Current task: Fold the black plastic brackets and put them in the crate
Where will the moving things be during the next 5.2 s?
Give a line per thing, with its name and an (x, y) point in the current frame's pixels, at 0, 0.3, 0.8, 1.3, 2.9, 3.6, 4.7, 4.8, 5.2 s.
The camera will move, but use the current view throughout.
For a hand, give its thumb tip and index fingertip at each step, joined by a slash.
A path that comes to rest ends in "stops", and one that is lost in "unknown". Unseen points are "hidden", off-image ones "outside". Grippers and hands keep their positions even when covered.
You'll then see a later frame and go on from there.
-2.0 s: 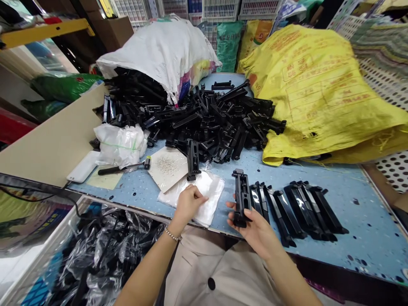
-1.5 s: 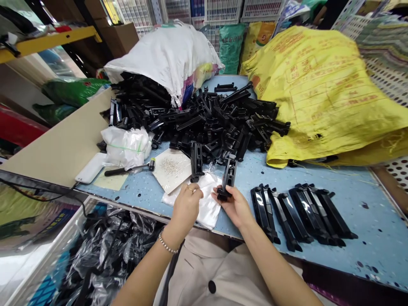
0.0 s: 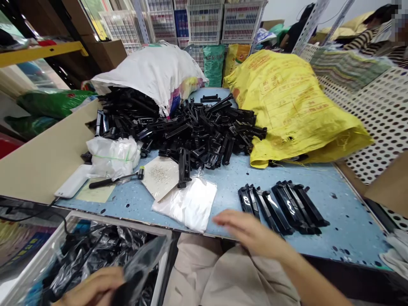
black plastic bracket: (250, 204) (251, 216) (244, 187) (217, 178) hidden hidden hidden hidden hidden
black plastic bracket: (273, 210) (273, 210) (273, 210) (273, 210) (261, 211) (222, 184) (210, 212) (205, 213) hidden
clear plastic bag: hidden hidden (192, 197) (194, 206) hidden hidden hidden hidden hidden
right hand: (229, 228)/(212, 222) (252, 197)/(235, 198) (247, 199)/(240, 194) (216, 190)/(214, 191) (267, 219)/(266, 211) (227, 195)/(224, 196) (214, 216)/(203, 221) (210, 215)/(204, 218) (261, 213)/(255, 199)

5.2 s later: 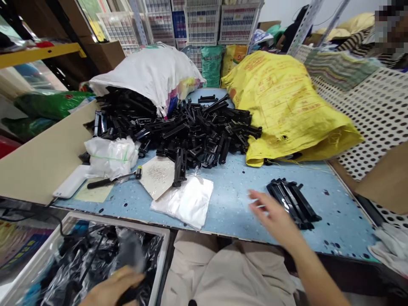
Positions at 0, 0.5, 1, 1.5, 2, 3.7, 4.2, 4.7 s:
black plastic bracket: (285, 202) (248, 205) (255, 213) (220, 177) (214, 178) hidden hidden hidden
black plastic bracket: (302, 204) (302, 204) (302, 204) (302, 204) (302, 204) (286, 200) (238, 199) (208, 183)
right hand: (255, 209)/(250, 197) (259, 209)/(247, 204) (259, 218)/(258, 214) (223, 186)/(222, 188) (215, 188)/(215, 191) (293, 209)/(293, 211) (240, 202)/(235, 200) (209, 187)/(209, 189)

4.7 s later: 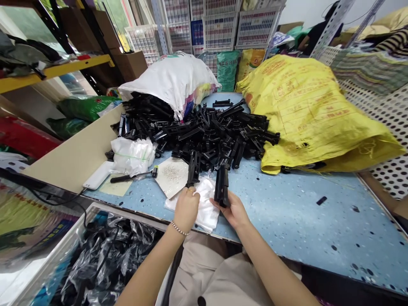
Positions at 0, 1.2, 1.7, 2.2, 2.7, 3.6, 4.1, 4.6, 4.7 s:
black plastic bracket: (222, 185) (178, 236) hidden hidden hidden hidden hidden hidden hidden
black plastic bracket: (193, 168) (193, 168) (193, 168) (193, 168) (221, 186) (256, 194) (310, 220) stops
black plastic bracket: hidden hidden hidden hidden hidden hidden (245, 154) (262, 199) (262, 206)
clear plastic bag: (204, 204) (181, 226) hidden hidden hidden hidden hidden hidden hidden
left hand: (194, 199)/(202, 200) (195, 266)/(204, 248) unknown
right hand: (221, 189)/(221, 192) (203, 252)/(206, 251) (225, 223)/(224, 222) (233, 213)/(231, 218) (254, 206)/(251, 196) (262, 205)/(260, 207) (238, 159)/(237, 164) (269, 184)/(264, 180) (265, 184)/(260, 182)

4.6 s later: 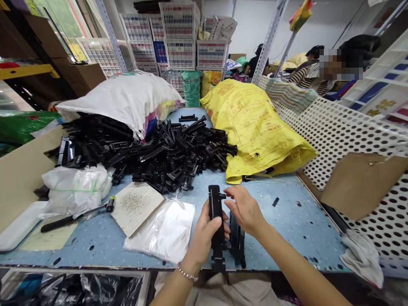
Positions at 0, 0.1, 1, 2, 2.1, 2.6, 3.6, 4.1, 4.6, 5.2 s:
black plastic bracket: (217, 227) (218, 236) (231, 238) (252, 253) stops
black plastic bracket: hidden hidden (229, 149) (222, 236) (217, 225) (204, 224) (219, 237) (229, 247) hidden hidden
black plastic bracket: hidden hidden hidden (232, 158) (232, 158) (232, 158) (229, 232) (218, 236) (220, 247) (206, 222)
left hand: (221, 217)/(220, 203) (222, 219)/(220, 205) (226, 235)/(226, 215) (227, 218)/(230, 218) (222, 212)/(222, 210) (206, 212)/(205, 202) (229, 214)/(232, 210) (220, 215)/(213, 197) (226, 226)/(215, 201) (212, 211)/(204, 193)
right hand: (228, 204)/(224, 198) (224, 204)/(222, 201) (232, 153)/(228, 146) (232, 210)/(228, 202) (229, 208)/(226, 207) (223, 195)/(220, 191) (234, 201)/(233, 202) (225, 205)/(228, 210) (230, 206)/(231, 229) (217, 256)/(219, 248)

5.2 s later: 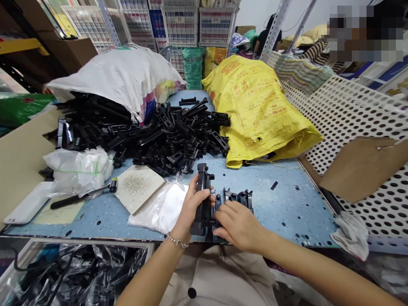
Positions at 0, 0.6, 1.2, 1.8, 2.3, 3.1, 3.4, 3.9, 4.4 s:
black plastic bracket: hidden (218, 216) (230, 218) stops
black plastic bracket: (203, 199) (209, 209) (215, 219) stops
black plastic bracket: hidden (217, 138) (221, 150) (210, 213) (204, 209) (202, 216) (200, 212) stops
black plastic bracket: hidden hidden hidden hidden hidden hidden (210, 159) (200, 213) (210, 208)
left hand: (210, 191)/(203, 175) (208, 210)/(203, 196) (206, 192)/(205, 180) (219, 206)/(204, 182) (212, 199)/(200, 179) (201, 211)/(200, 193) (204, 193)/(202, 182) (211, 233)/(202, 204) (200, 226)/(208, 210)
right hand: (214, 231)/(216, 225) (222, 145)/(225, 137) (225, 152)/(221, 159) (222, 191)/(223, 188) (218, 197)/(216, 208) (196, 151)/(191, 148) (223, 165)/(216, 156) (215, 165)/(210, 155) (216, 221)/(209, 213)

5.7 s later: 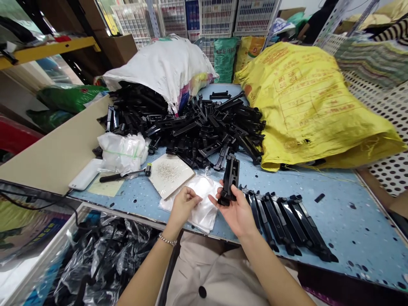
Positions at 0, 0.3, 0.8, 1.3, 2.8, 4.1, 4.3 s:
black plastic bracket: (248, 204) (248, 204) (248, 204) (248, 204) (244, 219) (220, 221) (229, 214)
black plastic bracket: (229, 180) (221, 183) (213, 215) (212, 210) hidden hidden hidden
left hand: (203, 198)/(196, 197) (196, 202)/(202, 204) (188, 202)/(198, 187) (189, 218)/(198, 196) (152, 250)/(149, 264) (190, 205)/(200, 184) (187, 215)/(196, 187)
right hand: (230, 185)/(222, 183) (220, 188)/(215, 190) (227, 217)/(216, 227) (217, 222)/(215, 215) (249, 226)/(252, 224) (226, 229)/(219, 233) (233, 225)/(218, 223)

